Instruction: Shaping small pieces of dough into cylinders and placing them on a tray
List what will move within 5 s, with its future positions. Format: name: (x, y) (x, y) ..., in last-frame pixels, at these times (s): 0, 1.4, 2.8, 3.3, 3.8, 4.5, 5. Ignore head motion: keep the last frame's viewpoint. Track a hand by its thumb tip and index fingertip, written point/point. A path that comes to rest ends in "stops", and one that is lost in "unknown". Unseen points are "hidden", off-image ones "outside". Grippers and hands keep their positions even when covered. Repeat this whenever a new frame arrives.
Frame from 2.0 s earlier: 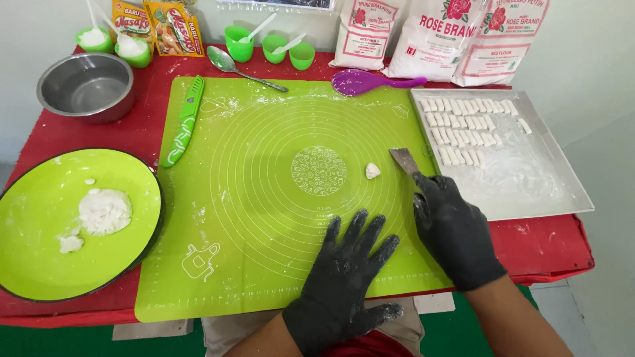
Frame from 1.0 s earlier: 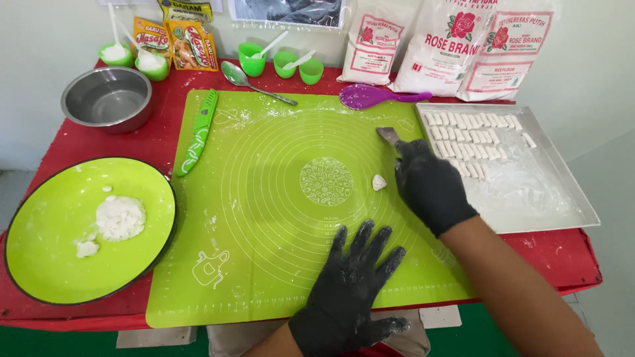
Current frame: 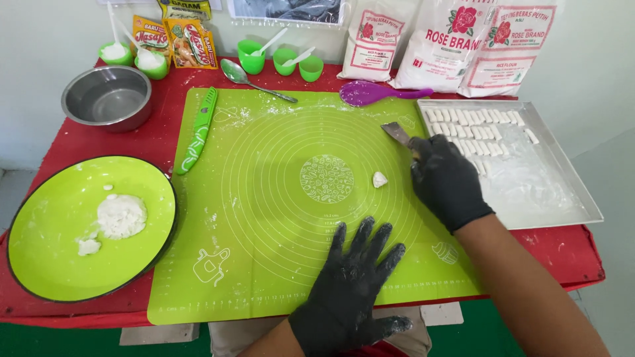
metal scraper with wooden handle: (414, 152) (361, 147) stops
small white dough piece: (380, 179) hidden hidden hidden hidden hidden (289, 128)
left hand: (407, 323)/(402, 247) (290, 84)/(326, 75) (269, 95)/(307, 91) (244, 102)/(287, 90) (247, 104)/(285, 90) (284, 109)/(311, 95) (201, 90)/(208, 53)
right hand: (415, 162)/(412, 144) (281, 141)/(267, 99) (273, 204)/(251, 144) (247, 202)/(230, 146) (266, 157)/(259, 99) (300, 86)/(294, 61) (276, 143)/(269, 120)

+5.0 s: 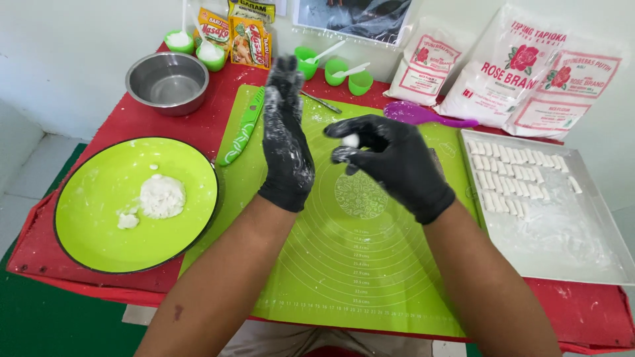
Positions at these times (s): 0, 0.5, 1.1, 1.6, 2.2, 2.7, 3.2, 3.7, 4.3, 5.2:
metal scraper with wooden handle: (457, 179) (457, 179) (457, 179) (457, 179) (457, 179) (457, 189) (440, 258) (449, 248) (463, 191) (476, 157)
small white dough piece: (350, 142) (362, 169) (356, 176) (361, 178) stops
left hand: (270, 92)/(281, 58) (311, 92)/(322, 70) (315, 93)/(327, 74) (343, 96)/(342, 58) (349, 266)/(330, 205) (354, 279)/(328, 207) (357, 288)/(326, 204) stops
right hand: (334, 154)/(332, 131) (357, 177)/(346, 162) (355, 179)/(341, 172) (372, 193)/(355, 160) (382, 186)/(349, 153) (446, 216)/(450, 183) (435, 312)/(434, 255) (441, 295)/(444, 249) (457, 216)/(452, 172) (479, 162)/(486, 150)

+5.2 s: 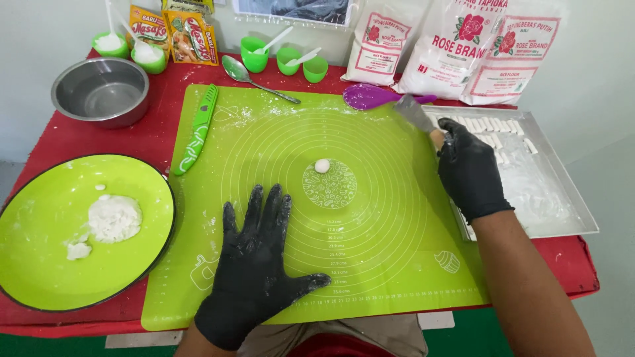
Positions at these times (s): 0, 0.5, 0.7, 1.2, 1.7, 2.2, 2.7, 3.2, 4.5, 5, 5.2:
metal scraper with wooden handle: (431, 130) (427, 131) (409, 157) stops
small white dough piece: (321, 166) (321, 166) (321, 166) hidden hidden hidden hidden (334, 191) hidden hidden (281, 157)
right hand: (435, 134)/(441, 121) (438, 140)/(443, 120) (418, 176)/(416, 160) (301, 158)/(290, 119) (337, 232)/(320, 188) (303, 199)/(287, 158) (266, 139)/(233, 108) (357, 234)/(337, 192) (349, 254)/(325, 210) (268, 173)/(249, 136) (230, 116)/(209, 91)

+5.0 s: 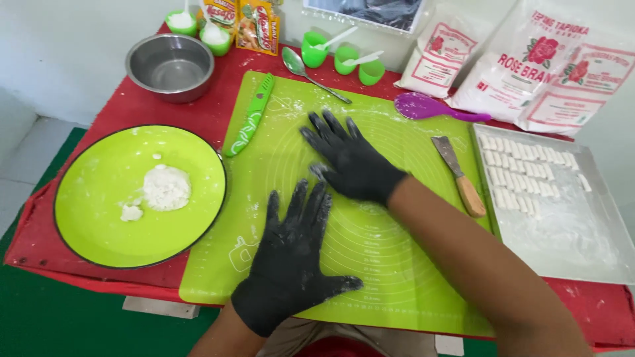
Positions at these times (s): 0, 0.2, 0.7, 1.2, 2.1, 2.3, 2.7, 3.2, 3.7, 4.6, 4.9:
small white dough piece: hidden (333, 154) (356, 181) (346, 169) (331, 150) (337, 150) (338, 151) (337, 154) (339, 156) (358, 175) (365, 182)
right hand: (314, 168)/(302, 129) (292, 107)/(274, 80) (368, 239)/(357, 186) (336, 196)/(330, 152) (329, 154)/(326, 142) (334, 154)/(328, 146) (335, 153)/(327, 145) (337, 161)/(325, 141) (339, 161)/(326, 145) (340, 201)/(329, 155) (379, 232)/(366, 189)

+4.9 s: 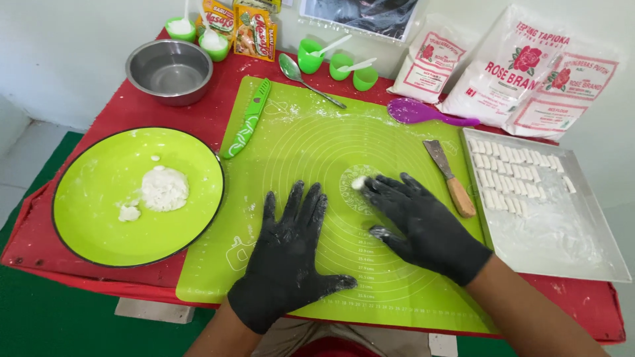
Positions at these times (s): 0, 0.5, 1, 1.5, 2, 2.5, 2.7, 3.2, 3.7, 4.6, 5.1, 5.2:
small white dough piece: (359, 182) (347, 168) (336, 156) (363, 190) (353, 177) (345, 167) (342, 163) (339, 166) (341, 164) (343, 169) (366, 146) (366, 146)
left hand: (356, 281)/(324, 199) (357, 282)/(324, 198) (355, 282)/(322, 199) (356, 282)/(324, 199) (356, 282)/(322, 197) (355, 283)/(320, 200) (356, 283)/(322, 200) (357, 283)/(323, 199) (357, 282)/(323, 199) (353, 277)/(326, 201) (374, 158)/(365, 124) (363, 157)/(358, 133)
right hand: (373, 231)/(361, 190) (337, 204)/(329, 158) (303, 102)/(287, 71) (382, 253)/(366, 206) (319, 180)/(308, 137) (323, 158)/(339, 139) (337, 168)/(341, 156) (336, 167)/(334, 157) (337, 171)/(334, 157) (342, 172)/(336, 161) (362, 152)/(360, 131) (363, 154)/(360, 133)

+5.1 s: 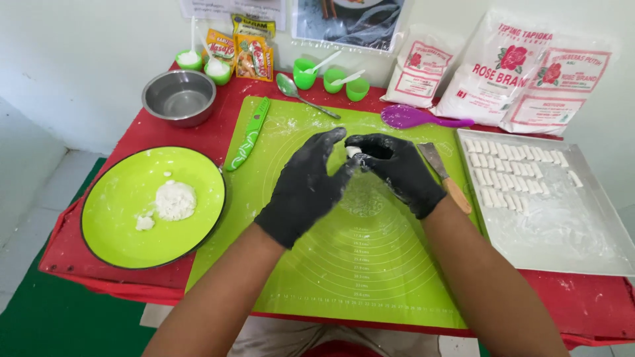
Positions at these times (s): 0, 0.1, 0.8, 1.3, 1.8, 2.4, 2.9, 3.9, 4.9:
left hand: (358, 161)/(347, 131) (351, 161)/(344, 140) (344, 160)/(338, 153) (341, 156)/(336, 154) (344, 157)/(335, 152) (339, 150)/(335, 144) (346, 167)/(339, 152) (350, 157)/(344, 140) (345, 156)/(340, 150)

